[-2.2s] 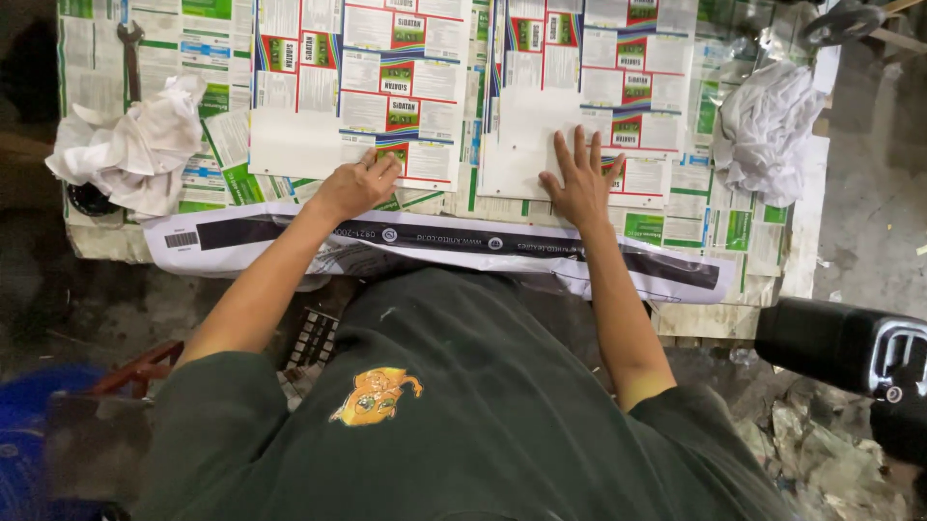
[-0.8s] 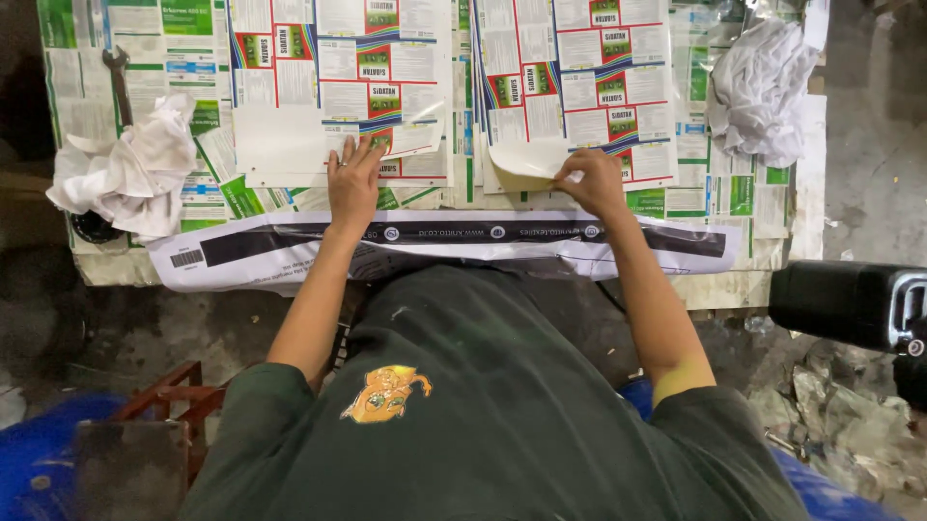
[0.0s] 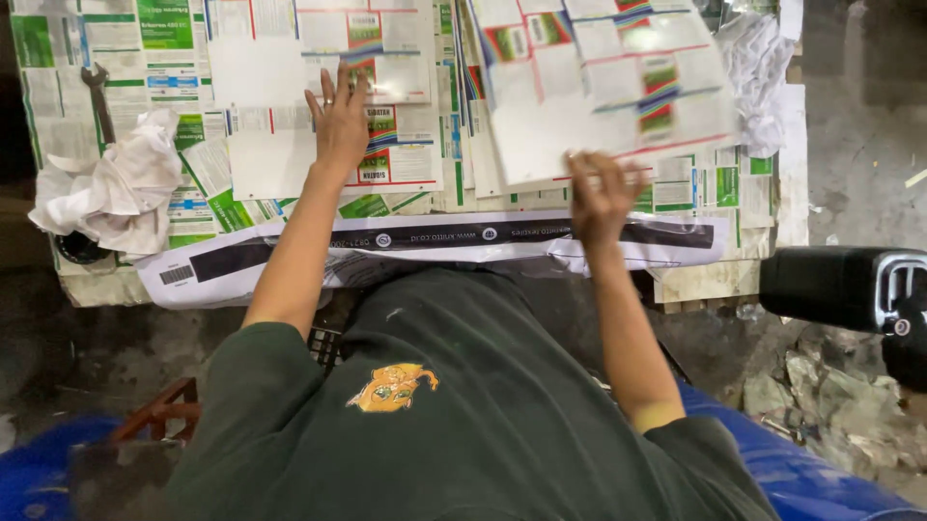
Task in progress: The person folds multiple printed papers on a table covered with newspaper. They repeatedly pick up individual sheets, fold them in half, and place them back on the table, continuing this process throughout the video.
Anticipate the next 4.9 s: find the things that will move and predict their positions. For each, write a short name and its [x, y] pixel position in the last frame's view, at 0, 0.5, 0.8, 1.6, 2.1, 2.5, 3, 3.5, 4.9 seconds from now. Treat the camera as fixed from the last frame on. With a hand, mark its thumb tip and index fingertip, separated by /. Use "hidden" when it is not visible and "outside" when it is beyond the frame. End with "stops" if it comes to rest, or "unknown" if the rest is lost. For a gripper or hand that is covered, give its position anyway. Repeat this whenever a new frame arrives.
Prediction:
printed label sheet: [601, 65] [559, 76] [563, 47] [555, 37] hidden hidden hidden hidden hidden
printed label sheet: [333, 145] [333, 145] [333, 145] [323, 111] [334, 124] [325, 117] [339, 80] [334, 38] hidden
printed label sheet: hidden hidden hidden [551, 109] [561, 92] [573, 84] [561, 81] [562, 73] [564, 53]
printed label sheet: hidden hidden hidden hidden hidden hidden hidden [329, 146] [330, 104]
left hand: [362, 115]/[360, 73] [387, 204]/[377, 163] [380, 197]/[373, 166] [369, 194]/[386, 166] [387, 198]/[375, 155] [352, 174]/[362, 157] [362, 175]/[371, 157] [358, 117]/[376, 91] [367, 174]/[372, 142]
right hand: [576, 166]/[567, 154] [521, 196]/[534, 153] [515, 170]/[532, 127] [521, 208]/[516, 161] [545, 160]/[542, 157] [566, 149]/[561, 129] [528, 189]/[524, 168] [536, 167]/[532, 154] [505, 184]/[519, 116]

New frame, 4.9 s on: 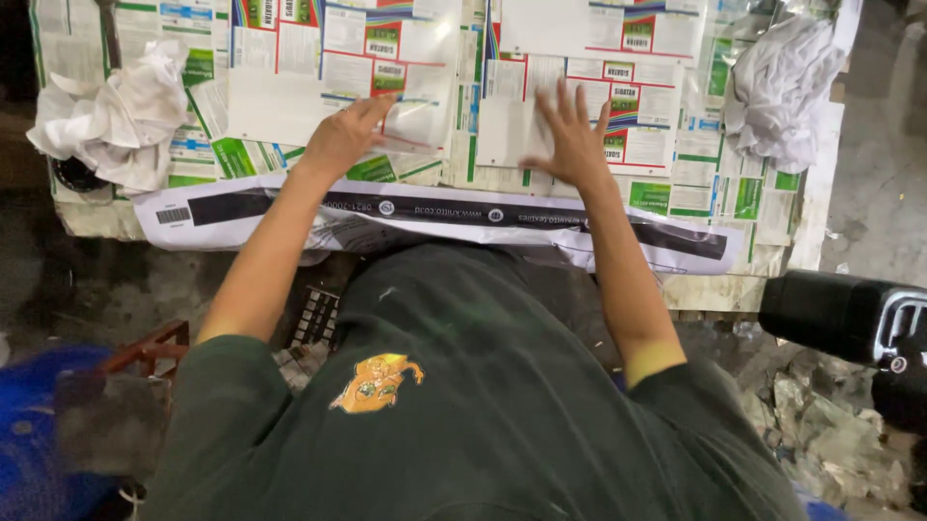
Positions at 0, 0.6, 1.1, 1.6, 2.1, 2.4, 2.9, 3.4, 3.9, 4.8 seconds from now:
printed label sheet: [345, 51] [344, 52] [352, 35] outside outside hidden hidden hidden hidden hidden
printed label sheet: [579, 109] [596, 66] [608, 47] [601, 46] [612, 28] [606, 21] [606, 11] hidden hidden hidden
printed label sheet: hidden hidden hidden hidden hidden hidden [584, 122] [598, 66] [483, 99] [362, 69]
printed label sheet: hidden hidden hidden hidden hidden hidden hidden hidden [632, 95] [601, 71]
left hand: [377, 131]/[385, 96] [365, 117]/[376, 97] [385, 144]/[393, 108] [394, 106]/[397, 70] [398, 37]/outside [419, 146]/[403, 85] [409, 163]/[390, 110] [402, 157]/[391, 118] [382, 119]/[381, 88] [387, 169]/[392, 143]
right hand: [519, 158]/[543, 86] [555, 146]/[569, 144] [561, 154]/[559, 146] [555, 173]/[560, 153] [549, 185]/[568, 141] [542, 163]/[564, 117] [547, 121]/[570, 71] [556, 159]/[553, 131] [454, 188]/[441, 163] [601, 152]/[604, 152]

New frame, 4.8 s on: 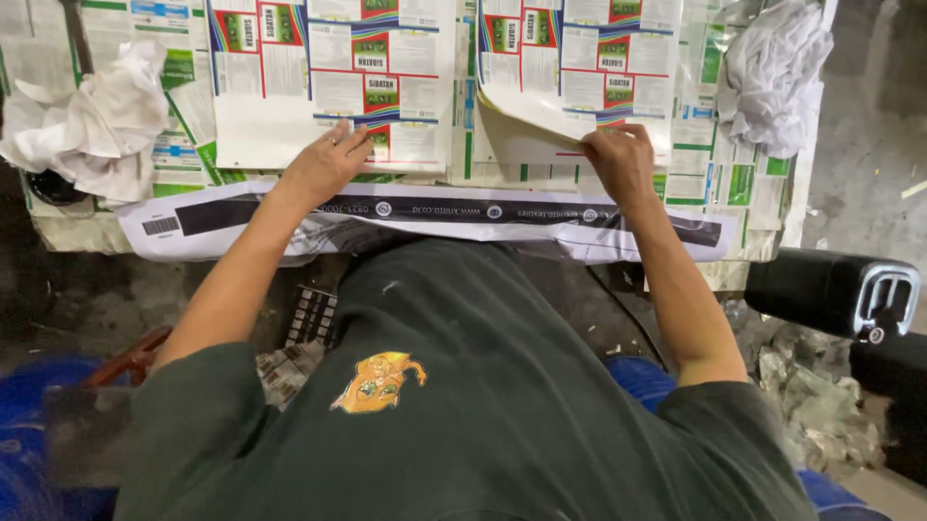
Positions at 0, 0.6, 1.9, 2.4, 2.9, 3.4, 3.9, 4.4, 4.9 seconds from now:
printed label sheet: [333, 65] [314, 5] hidden hidden hidden hidden hidden hidden hidden
printed label sheet: [577, 61] [576, 19] outside [593, 19] [593, 9] outside hidden hidden hidden
printed label sheet: hidden [343, 36] [343, 36] [343, 36] [333, 63] [331, 57] [335, 82] [317, 47] outside
printed label sheet: hidden hidden hidden hidden [566, 119] [567, 63] [567, 87] [568, 51] [546, 18]
left hand: [364, 168]/[368, 141] [338, 122]/[353, 104] [393, 166]/[380, 104] [391, 183]/[384, 139] [370, 170]/[372, 128] [353, 198]/[366, 144] [347, 163]/[354, 136] [323, 128]/[337, 110] [338, 114]/[344, 96]
right hand: [581, 145]/[585, 144] [580, 134]/[562, 110] [552, 162]/[565, 126] [540, 164]/[558, 117] [525, 161]/[549, 95] [545, 151]/[546, 143] [556, 151]/[557, 147] [552, 135]/[551, 125] [524, 137]/[526, 133]

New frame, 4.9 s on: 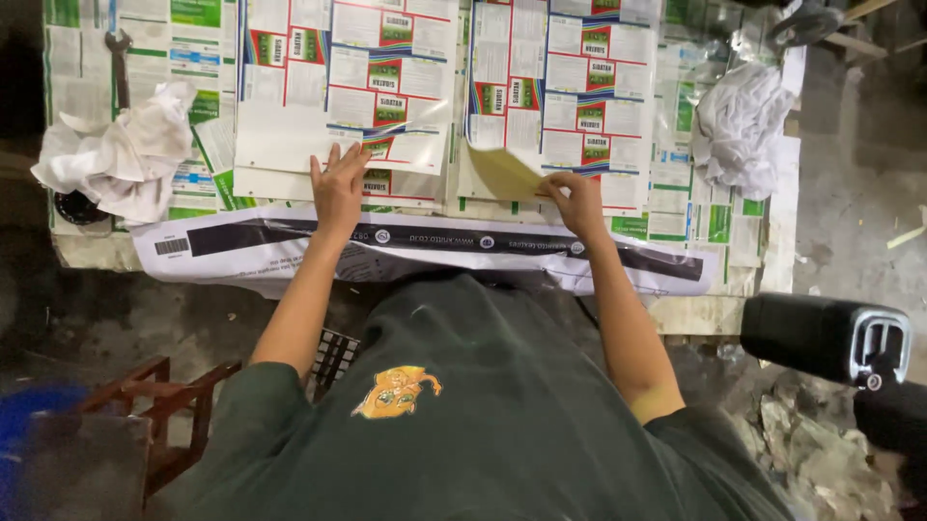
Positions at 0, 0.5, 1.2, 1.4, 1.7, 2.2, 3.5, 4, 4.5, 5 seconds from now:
printed label sheet: [348, 65] [337, 18] hidden hidden hidden hidden hidden hidden hidden hidden
printed label sheet: [559, 87] [570, 47] [556, 67] [558, 65] [557, 70] hidden hidden hidden hidden hidden
printed label sheet: hidden [345, 106] [345, 106] [345, 106] [345, 106] [345, 106] [347, 119] [336, 72] [328, 31] hidden
printed label sheet: hidden hidden hidden hidden [550, 161] [552, 109] [558, 111] [556, 101] [557, 97] [563, 101]
left hand: [361, 167]/[369, 150] [349, 112]/[362, 84] [384, 218]/[374, 170] [383, 216]/[371, 175] [383, 220]/[365, 156] [376, 213]/[362, 164] [348, 212]/[350, 208] [334, 166]/[350, 146] [331, 120]/[347, 87] [357, 115]/[355, 87]
right hand: [538, 191]/[539, 188] [601, 130]/[600, 132] [530, 183]/[531, 152] [529, 168]/[532, 133] [531, 144]/[543, 100] [535, 198]/[548, 161] [556, 220]/[553, 207] [557, 216]/[551, 200] [560, 213]/[554, 196] [574, 181]/[566, 168]

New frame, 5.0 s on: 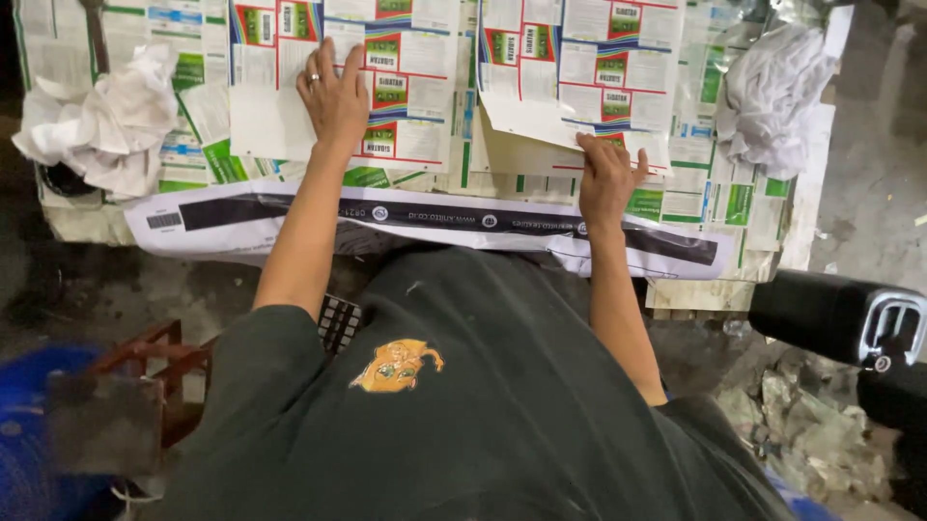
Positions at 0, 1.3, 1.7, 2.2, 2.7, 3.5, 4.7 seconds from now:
printed label sheet: [579, 65] [580, 9] [585, 0] hidden hidden hidden hidden
printed label sheet: [342, 69] [342, 69] [344, 80] [344, 71] [315, 24] outside hidden
printed label sheet: hidden hidden [563, 104] [574, 64] [575, 63] [590, 68] [579, 66]
left hand: [359, 77]/[357, 47] [396, 185]/[377, 127] [368, 183]/[378, 126] [322, 125]/[331, 103] [355, 163]/[363, 129] [359, 60]/[353, 9] [470, 170]/[450, 146]
right hand: [587, 153]/[579, 138] [549, 125]/[564, 85] [529, 204]/[543, 143] [560, 163]/[564, 164] [556, 193]/[552, 180] [612, 182]/[605, 162] [541, 148]/[565, 108]

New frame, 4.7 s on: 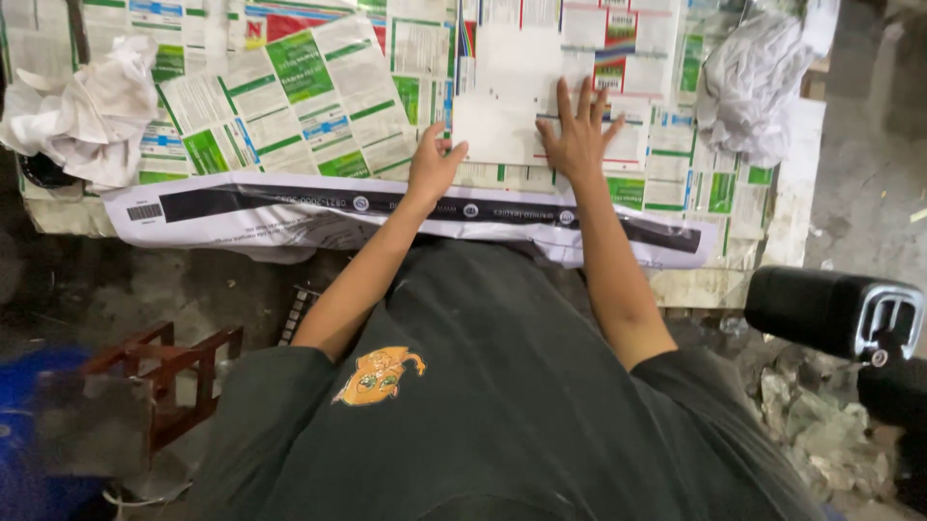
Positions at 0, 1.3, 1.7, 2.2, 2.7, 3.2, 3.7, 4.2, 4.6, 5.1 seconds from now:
printed label sheet: [543, 127] [320, 97] [304, 82] [304, 82] [304, 82] [313, 41] [322, 46] [303, 49] [290, 43] [306, 7]
printed label sheet: hidden [533, 99] [529, 74] [543, 46] [538, 51] [541, 22] [544, 25] [536, 38] [554, 44] [535, 49]
left hand: [467, 147]/[445, 124] [218, 167]/[202, 151] [298, 174]/[270, 126] [321, 187]/[321, 145] [329, 151]/[310, 90] [328, 135]/[306, 82] [336, 147]/[322, 93] [299, 114]/[301, 97] [278, 122]/[285, 115] [298, 103]/[320, 84]
right hand: [538, 123]/[562, 81] [537, 176]/[554, 127] [561, 158]/[559, 148] [593, 105]/[578, 92] [595, 91]/[583, 82] [592, 94]/[582, 85] [590, 89]/[581, 81] [593, 87]/[585, 81] [581, 122]/[575, 111] [551, 159]/[545, 137]

